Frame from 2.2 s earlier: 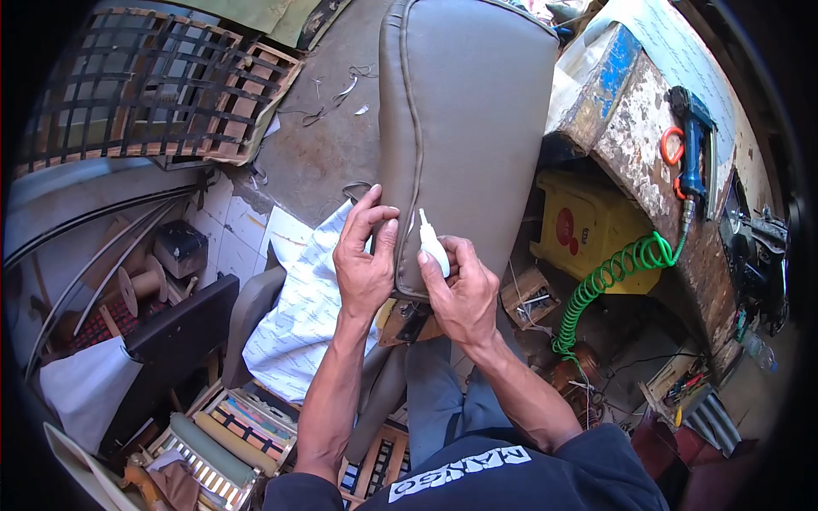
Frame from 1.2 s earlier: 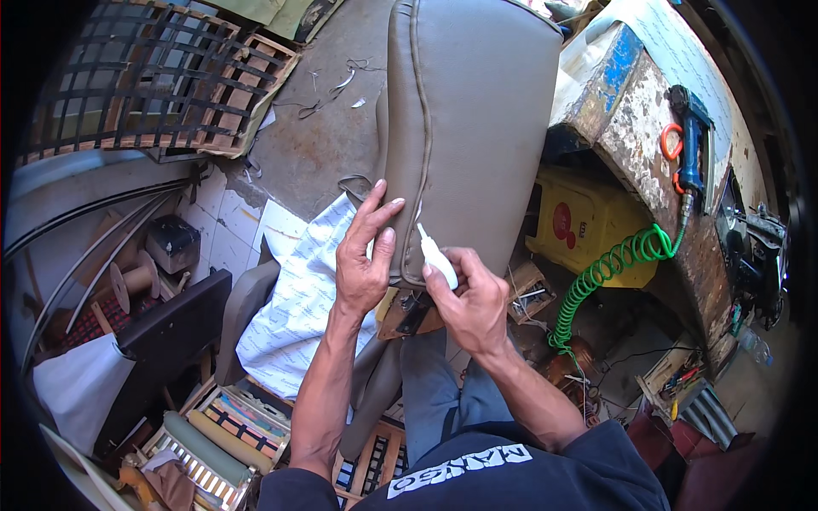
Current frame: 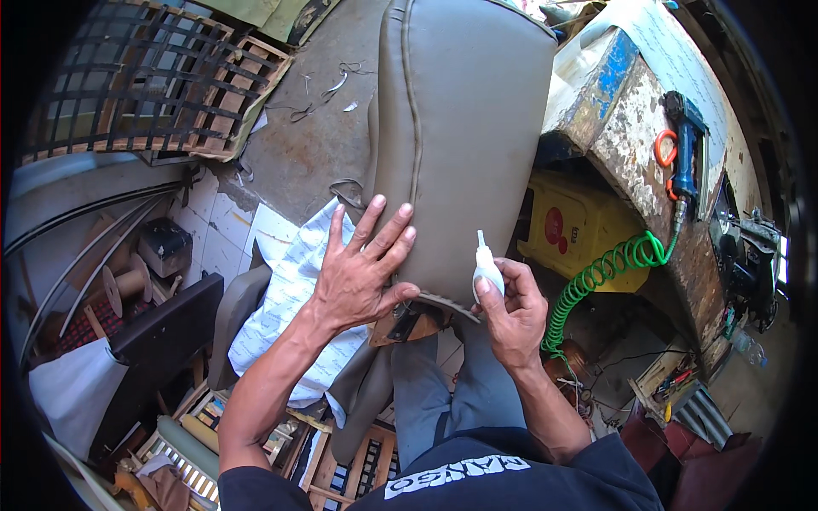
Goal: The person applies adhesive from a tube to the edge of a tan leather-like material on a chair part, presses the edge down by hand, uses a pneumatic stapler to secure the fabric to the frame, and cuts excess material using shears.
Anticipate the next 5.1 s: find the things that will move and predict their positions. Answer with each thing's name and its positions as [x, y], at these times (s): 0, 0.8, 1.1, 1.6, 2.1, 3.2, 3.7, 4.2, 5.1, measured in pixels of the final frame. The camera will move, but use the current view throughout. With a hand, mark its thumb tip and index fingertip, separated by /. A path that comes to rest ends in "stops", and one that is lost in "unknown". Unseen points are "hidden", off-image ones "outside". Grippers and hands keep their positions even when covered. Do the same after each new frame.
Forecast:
small white glue bottle: [487, 273] [613, 220] [631, 212] [666, 161] stops
left hand: [419, 291]/[411, 229] [401, 223]/[400, 195] [405, 224]/[414, 190] [400, 223]/[409, 191] [383, 216]/[375, 184] [396, 289]/[403, 270] [406, 285]/[410, 269] [410, 273]/[381, 250] [407, 273]/[380, 252]
right hand: [481, 278]/[488, 260] [599, 233]/[611, 209] [624, 220]/[632, 202] [656, 159]/[665, 159] [653, 159]/[670, 161] [442, 279]/[445, 256] [407, 248]/[448, 234] [429, 259]/[447, 243] [423, 284]/[442, 269]

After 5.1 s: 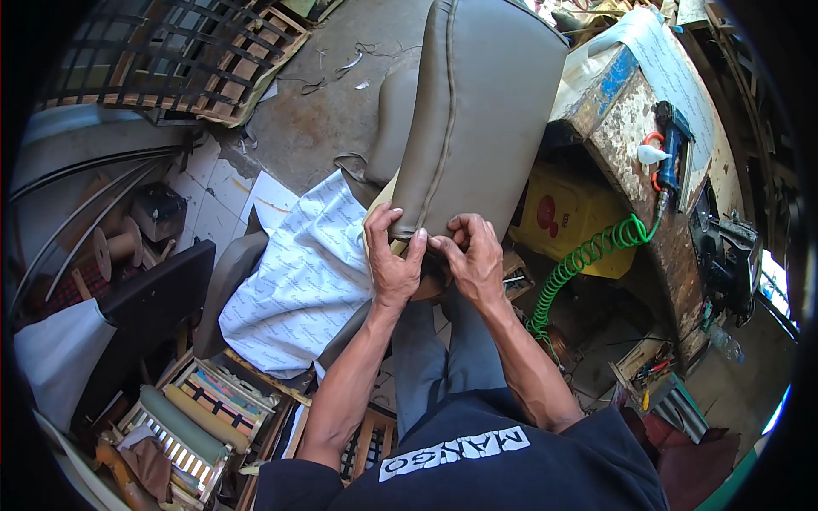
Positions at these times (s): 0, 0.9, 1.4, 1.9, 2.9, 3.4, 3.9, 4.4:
small white glue bottle: [652, 155] [652, 155] [652, 155] [652, 155] [652, 155] [653, 152] [478, 241] [451, 244]
tan leather-covered chair part: [479, 118] [479, 123] [480, 125] [476, 133] [474, 132] [473, 137] [471, 131] [465, 129]
left hand: [419, 235]/[397, 212] [439, 240]/[400, 210] [453, 244]/[397, 209] [459, 250]/[394, 212] [459, 259]/[388, 224] [436, 257]/[384, 243] [432, 255]/[389, 245] [433, 251]/[395, 238]
right hand: [436, 242]/[454, 230] [451, 252]/[470, 233] [461, 255]/[481, 237] [467, 258]/[501, 235] [494, 261]/[502, 242] [640, 147]/[648, 148] [472, 255]/[478, 234] [460, 254]/[462, 235]

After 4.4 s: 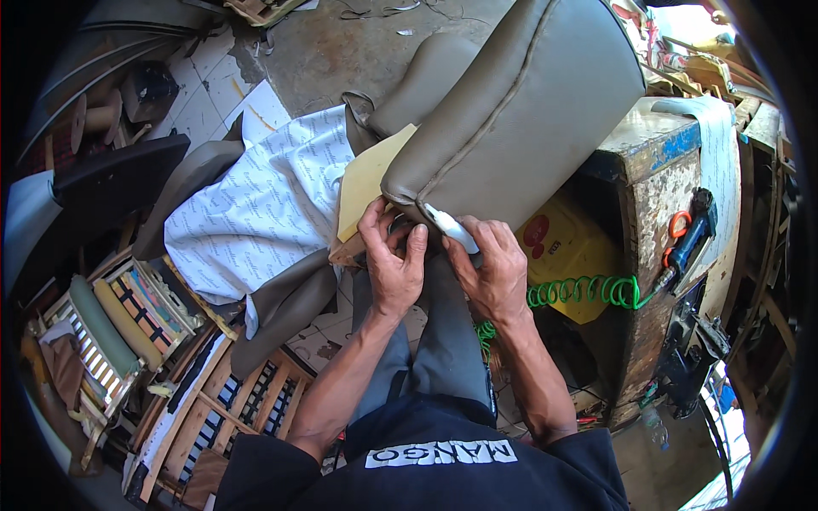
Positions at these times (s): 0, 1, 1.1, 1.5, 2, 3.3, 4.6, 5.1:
small white glue bottle: [452, 230] [475, 259] [478, 264] [484, 287] [616, 287] [676, 251] stops
tan leather-covered chair part: [514, 112] [515, 129] [514, 132] [507, 138] [517, 116] [511, 125] [520, 122] [521, 120]
left hand: [421, 227]/[383, 196] [422, 226]/[381, 196] [423, 227]/[380, 196] [424, 227]/[378, 191] [407, 237]/[366, 197] [447, 243]/[465, 173] [424, 222]/[437, 135] [431, 220]/[426, 132]
right hand: [451, 243]/[462, 223] [477, 271]/[483, 252] [479, 277]/[485, 257] [481, 298]/[489, 282] [599, 283]/[613, 278] [448, 253]/[488, 238] [428, 232]/[517, 222] [437, 231]/[522, 224]

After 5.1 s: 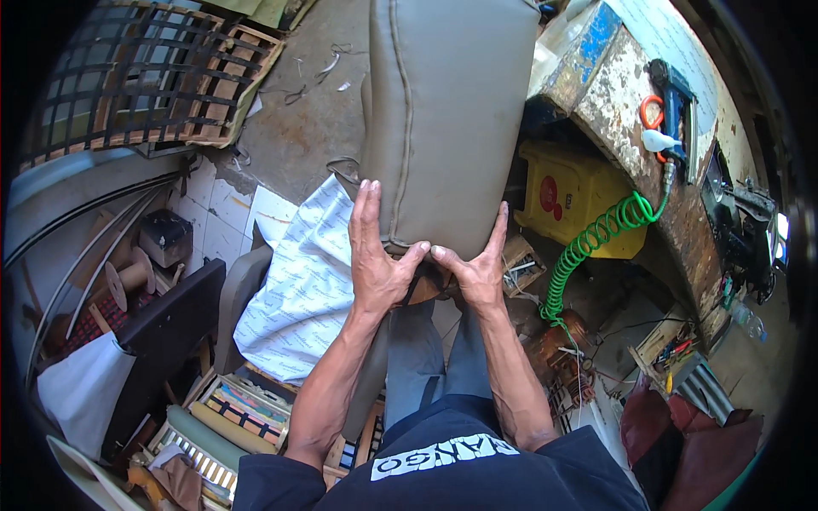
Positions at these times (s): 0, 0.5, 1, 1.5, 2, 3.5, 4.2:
tan leather-covered chair part: [445, 121] [447, 115] [452, 107] [456, 109] [453, 98] [441, 106] [446, 111]
left hand: [421, 246]/[372, 184] [404, 243]/[374, 184] [405, 238]/[377, 190] [396, 240]/[377, 193] [401, 226]/[377, 189] [391, 186]/[392, 148] [362, 193]/[343, 162]
right hand: [432, 251]/[507, 204] [415, 251]/[504, 201] [417, 249]/[504, 204] [415, 242]/[506, 203] [419, 233]/[504, 197] [447, 227]/[491, 197] [491, 198]/[496, 187]

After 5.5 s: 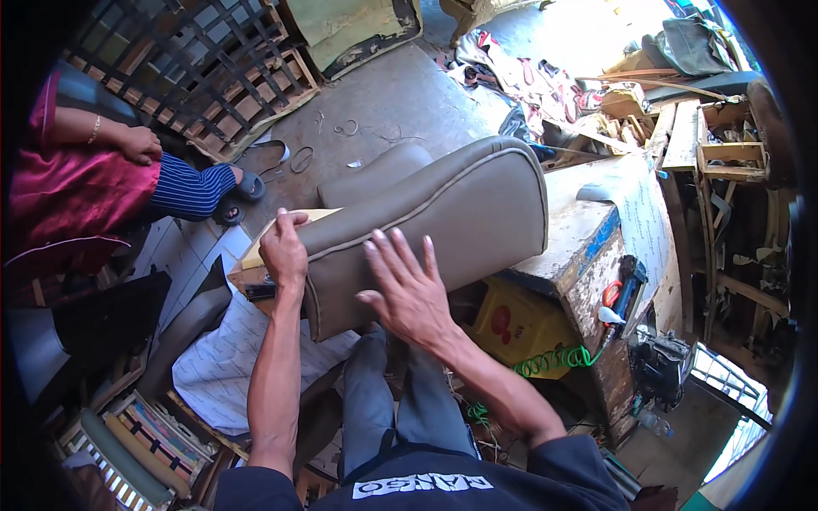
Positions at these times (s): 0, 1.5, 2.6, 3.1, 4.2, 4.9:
tan leather-covered chair part: [428, 230] [415, 242] [398, 228] [402, 218] [433, 319] [430, 291]
left hand: [281, 207]/[302, 218] [270, 228]/[295, 232] [267, 196]/[278, 177] [275, 186]/[292, 181] [363, 356]/[353, 351] [375, 336]/[360, 341]
right hand: [373, 285]/[383, 245] [447, 221]/[453, 189] [439, 296]/[441, 294] [445, 285]/[449, 284] [432, 305]/[439, 300] [418, 294]/[423, 283]

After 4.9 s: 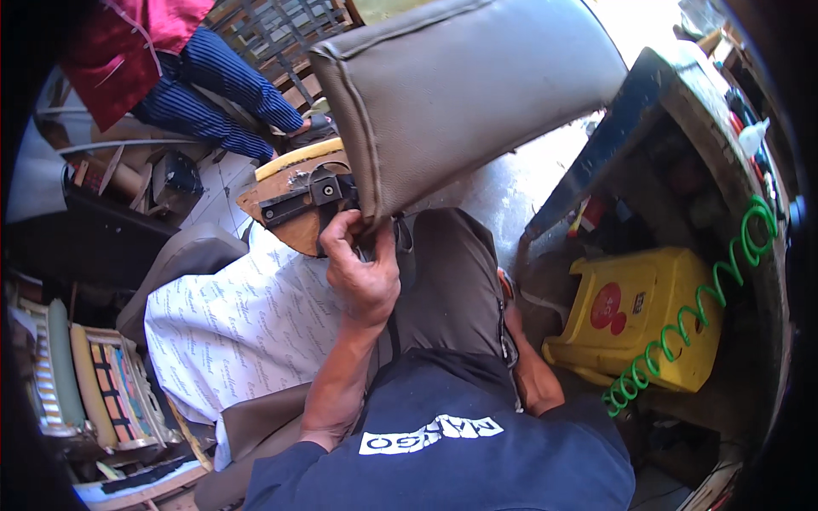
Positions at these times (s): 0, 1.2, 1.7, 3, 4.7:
tan leather-covered chair part: [467, 96] [467, 88] [467, 81] [473, 77] [491, 106]
blue pneumatic stapler with green coiled hose: [749, 125] [749, 125] [749, 125] [749, 125] [749, 408]
left hand: [381, 226]/[348, 212] [398, 233]/[390, 225] [385, 223]/[380, 211] [387, 196]/[356, 182] [373, 189]/[392, 211]
right hand: [484, 291]/[492, 281] [458, 234]/[443, 233] [407, 221]/[403, 218] [680, 215]/[673, 201] [746, 370]/[779, 337]

